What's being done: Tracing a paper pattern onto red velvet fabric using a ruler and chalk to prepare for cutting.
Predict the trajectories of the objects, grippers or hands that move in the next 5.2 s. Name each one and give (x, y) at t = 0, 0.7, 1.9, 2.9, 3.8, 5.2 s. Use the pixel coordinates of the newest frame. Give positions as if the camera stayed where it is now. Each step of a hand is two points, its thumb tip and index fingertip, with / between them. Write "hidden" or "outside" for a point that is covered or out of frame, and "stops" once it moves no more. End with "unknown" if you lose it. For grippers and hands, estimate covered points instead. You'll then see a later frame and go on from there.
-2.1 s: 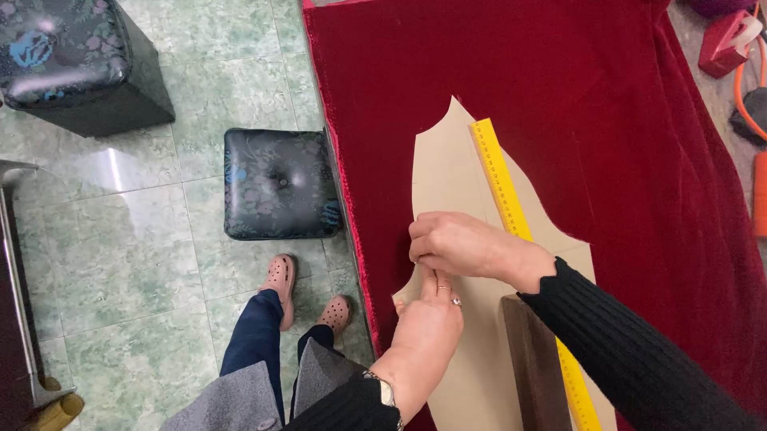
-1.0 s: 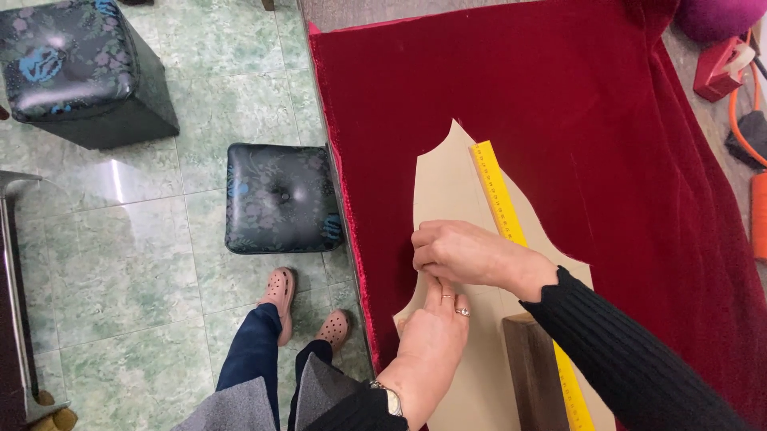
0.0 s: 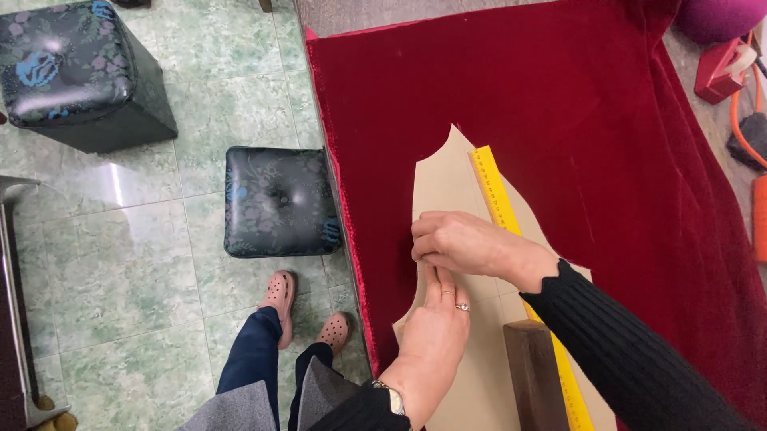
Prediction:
small white tailor's chalk: (415, 241) (415, 232) (416, 213) (414, 219) hidden (415, 188)
left hand: (422, 324)/(450, 280) (436, 322)/(446, 285) (445, 294)/(451, 263) (432, 290)/(442, 254) (432, 281)/(442, 240) (426, 259)/(448, 221)
right hand: (427, 258)/(421, 261) (418, 230)/(417, 233) (419, 209)/(417, 212) (423, 216)/(422, 223) (419, 208)/(417, 216) (419, 182)/(418, 192)

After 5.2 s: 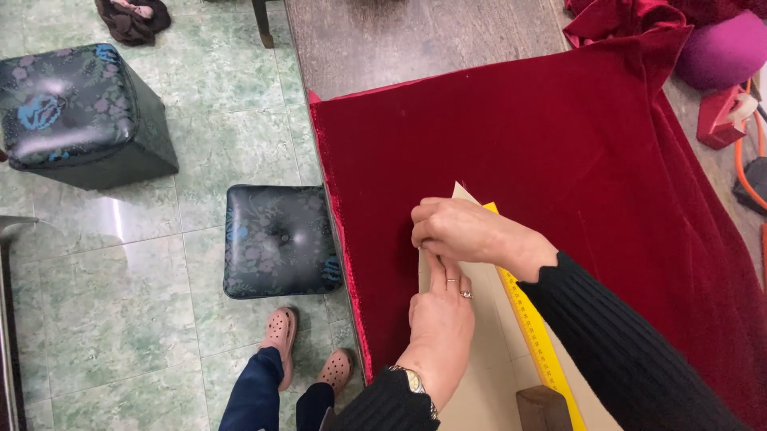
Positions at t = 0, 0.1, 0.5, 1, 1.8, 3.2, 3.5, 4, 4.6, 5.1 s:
small white tailor's chalk: (421, 248) (421, 234) (422, 231) (422, 240) (423, 226) (423, 222) (434, 217) (428, 221) (557, 257) outside
left hand: (433, 316)/(454, 275) (432, 307)/(452, 268) (435, 309)/(449, 265) (454, 289)/(459, 266) (447, 288)/(457, 268) (446, 284)/(455, 270) (444, 288)/(455, 269) (437, 311)/(455, 269) (459, 343)/(459, 264) (454, 342)/(454, 260)
right hand: (425, 242)/(424, 251) (426, 226)/(423, 233) (426, 228)/(422, 230) (429, 243)/(431, 243) (431, 228)/(431, 229) (432, 223)/(436, 223) (445, 215)/(447, 217) (435, 221)/(438, 222) (562, 259)/(560, 260) outside

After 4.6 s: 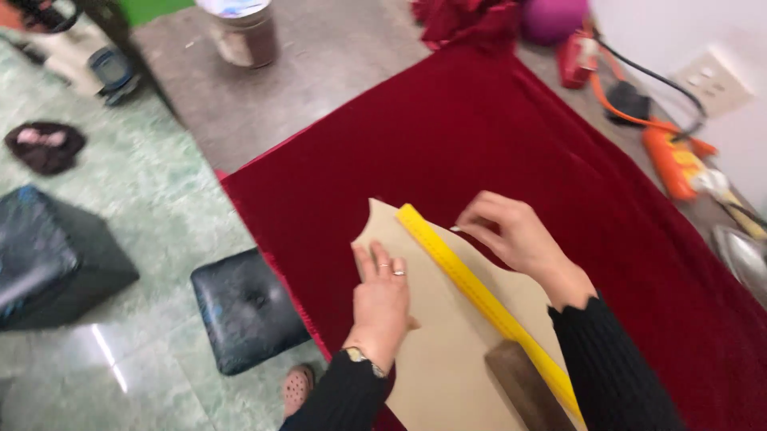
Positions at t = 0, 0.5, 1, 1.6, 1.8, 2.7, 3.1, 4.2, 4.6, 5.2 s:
yellow ruler: (491, 309) (491, 309) (491, 309) (491, 309) (491, 309) (479, 307) (486, 312) (487, 319) (488, 322) (506, 283)
dark wooden block: (536, 401) (536, 401) (536, 401) (536, 401) (536, 401) outside outside outside outside outside
small white tailor's chalk: (455, 229) outside outside outside outside outside (582, 429) outside outside outside
left hand: (418, 330)/(394, 263) (418, 331)/(391, 261) (406, 318)/(387, 258) (410, 329)/(412, 289) (436, 326)/(442, 296) (453, 332)/(468, 288) (461, 356)/(471, 302) (456, 311)/(469, 285) (460, 303)/(475, 283) (490, 287)/(480, 273)
right hand: (459, 228)/(459, 230) outside outside outside outside outside outside/(577, 430) outside outside outside/(626, 422)

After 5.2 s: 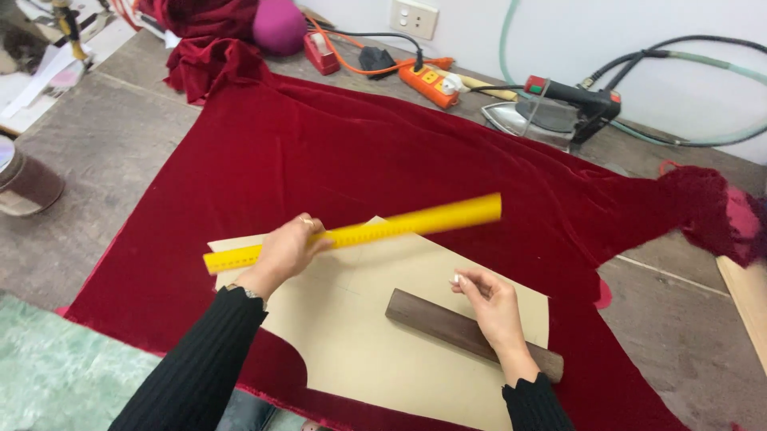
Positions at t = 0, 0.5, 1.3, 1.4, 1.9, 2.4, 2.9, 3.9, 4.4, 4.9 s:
yellow ruler: (354, 233) (134, 242) (344, 367) (333, 365) (337, 340) stops
small white tailor's chalk: (457, 280) (349, 262) (377, 235) (379, 210) (380, 223) (382, 228) stops
left hand: (331, 244)/(322, 239) (287, 277)/(278, 273) outside outside/(299, 426) (330, 430)/(305, 403) outside/(309, 405) (329, 430)/(306, 406) (320, 427)/(304, 405) (320, 426)/(306, 406) (327, 427)/(314, 408)
right hand: (460, 281)/(455, 270) (353, 268)/(355, 269) (381, 236)/(385, 231) (380, 209)/(383, 209) (385, 225)/(380, 219) (387, 231)/(384, 226) stops

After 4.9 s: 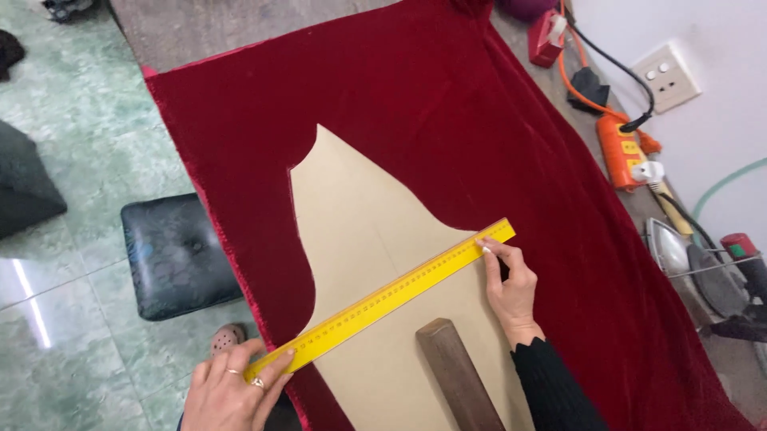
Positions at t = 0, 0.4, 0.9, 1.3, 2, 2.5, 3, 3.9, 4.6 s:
yellow ruler: (364, 312) (360, 315) (364, 311) (373, 304) (375, 304) (355, 317) (388, 297) (422, 279) (411, 283)
small white tailor's chalk: (485, 249) (484, 248) (477, 237) (304, 318) (407, 267) (475, 234) (492, 252) (503, 244) (485, 230)
left hand: (286, 379)/(289, 351) (337, 370)/(348, 339) (355, 357)/(369, 320) (360, 371)/(365, 351) (352, 371)/(360, 346) (354, 364)/(361, 333) (336, 371)/(354, 324) (462, 286)/(472, 263) (459, 286)/(471, 263)
right hand: (487, 255)/(487, 246) (485, 254)/(486, 246) (480, 242)/(483, 239) (308, 320)/(304, 319) (315, 331)/(296, 337) (477, 240)/(474, 235) (492, 258)/(490, 247) (504, 253)/(503, 244) (491, 247)/(498, 237)

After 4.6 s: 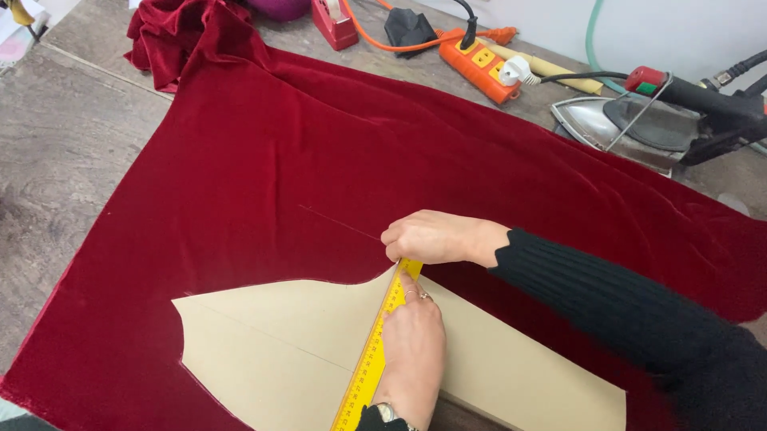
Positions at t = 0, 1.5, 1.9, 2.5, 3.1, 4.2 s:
yellow ruler: (372, 357) hidden hidden outside outside outside
dark wooden block: (461, 418) (461, 418) (461, 418) (461, 418) (489, 430) outside
small white tailor's chalk: (397, 262) outside outside outside outside outside
right hand: (415, 272)/(412, 262) outside outside outside outside outside

